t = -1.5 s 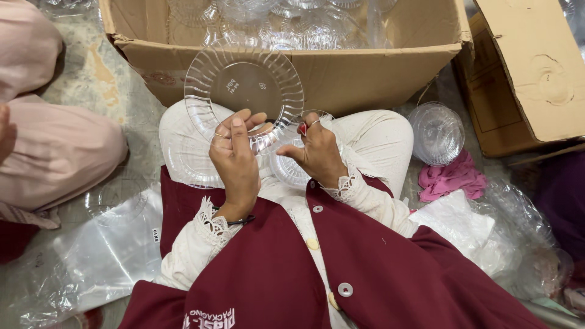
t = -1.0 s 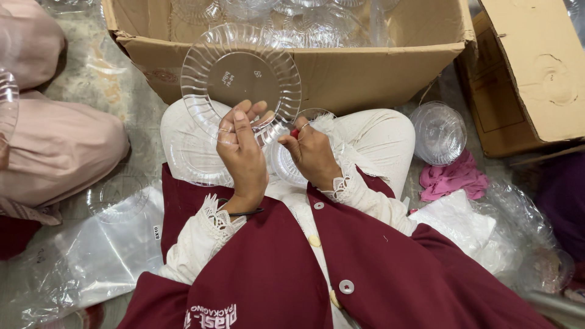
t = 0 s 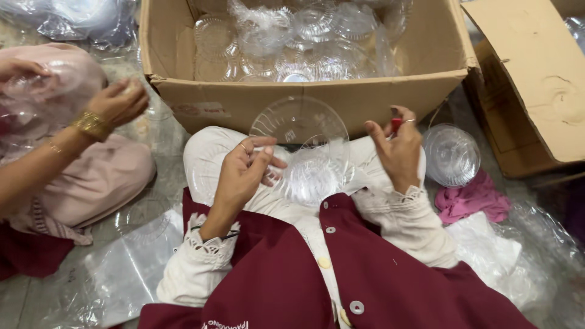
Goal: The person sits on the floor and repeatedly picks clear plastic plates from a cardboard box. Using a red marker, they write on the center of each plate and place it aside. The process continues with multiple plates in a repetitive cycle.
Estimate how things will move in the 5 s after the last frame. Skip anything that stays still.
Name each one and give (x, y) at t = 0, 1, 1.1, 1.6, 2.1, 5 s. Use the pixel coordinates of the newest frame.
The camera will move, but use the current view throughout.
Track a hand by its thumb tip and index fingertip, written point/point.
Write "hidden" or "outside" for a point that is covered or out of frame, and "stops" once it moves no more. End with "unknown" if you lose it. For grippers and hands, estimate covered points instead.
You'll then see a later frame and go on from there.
clear fluted plastic plate: (300, 144) (303, 134) (304, 138) (317, 144) (331, 139) (312, 170)
red-handled marker-like tool: (396, 125) (367, 155) (371, 156) (385, 156) (391, 159) (321, 157)
left hand: (266, 150)/(272, 143) (285, 163)/(292, 154) (286, 167)/(293, 159) (235, 145)/(246, 144) (197, 165)/(185, 160) unknown
right hand: (371, 122)/(392, 111) (350, 148)/(346, 150) (353, 150)/(349, 153) (364, 148)/(362, 152) (374, 148)/(373, 153) (315, 157)/(315, 151)

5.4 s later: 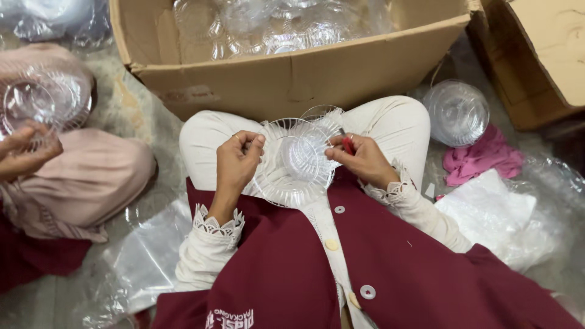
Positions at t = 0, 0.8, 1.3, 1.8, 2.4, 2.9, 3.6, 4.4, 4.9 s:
clear fluted plastic plate: (292, 163) (300, 133) (304, 118) (276, 114) (289, 117) (283, 114) (270, 110) stops
red-handled marker-like tool: (348, 146) (362, 131) (369, 129) (360, 125) (349, 126) (343, 127) (327, 135) stops
left hand: (259, 138)/(261, 142) (272, 140)/(278, 133) (259, 138)/(271, 138) (282, 141)/(291, 138) (292, 149)/(301, 148) (291, 146)/(300, 143) (284, 139)/(292, 134) (280, 137)/(289, 132) (283, 134)/(292, 127)
right hand: (329, 150)/(329, 147) (341, 130)/(338, 126) (347, 128)/(351, 127) (334, 149)/(347, 113) (340, 161)/(344, 127) (329, 161)/(341, 128) (310, 152)/(327, 132) (305, 146)/(320, 132) (302, 151)/(321, 135)

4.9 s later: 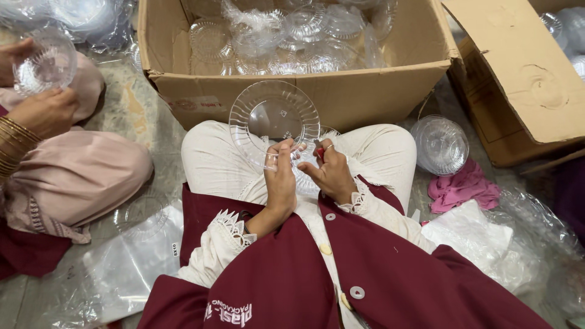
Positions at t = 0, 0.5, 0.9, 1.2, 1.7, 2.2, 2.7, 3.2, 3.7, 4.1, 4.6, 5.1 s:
clear fluted plastic plate: (274, 125) (273, 117) (288, 152) (273, 123) (268, 145) (281, 148) (277, 173) (279, 177) (279, 173) (277, 166) (276, 168) (276, 156)
red-handled marker-like tool: (320, 153) (320, 157) (348, 145) (321, 155) (337, 151) (336, 149) (335, 152) (333, 157) (335, 162) (333, 155) (334, 160) (335, 152)
left hand: (282, 148)/(291, 143) (282, 142)/(291, 140) (270, 160)/(278, 167) (271, 146)/(273, 137) (255, 162)/(260, 159) (251, 153)/(259, 146) (250, 162)/(262, 163) (255, 163)/(266, 165) (253, 160)/(265, 162) (252, 155)/(263, 155) (250, 156)/(262, 157) (249, 147)/(260, 148)
right hand: (299, 164)/(317, 153) (309, 155)/(314, 155) (331, 143)/(329, 139) (307, 150)/(312, 153) (329, 173)/(329, 144) (319, 144)/(322, 149) (333, 190)/(326, 152) (335, 197)/(338, 162) (332, 187)/(337, 165) (330, 189)/(336, 161) (327, 197)/(337, 166) (325, 189)/(333, 155)

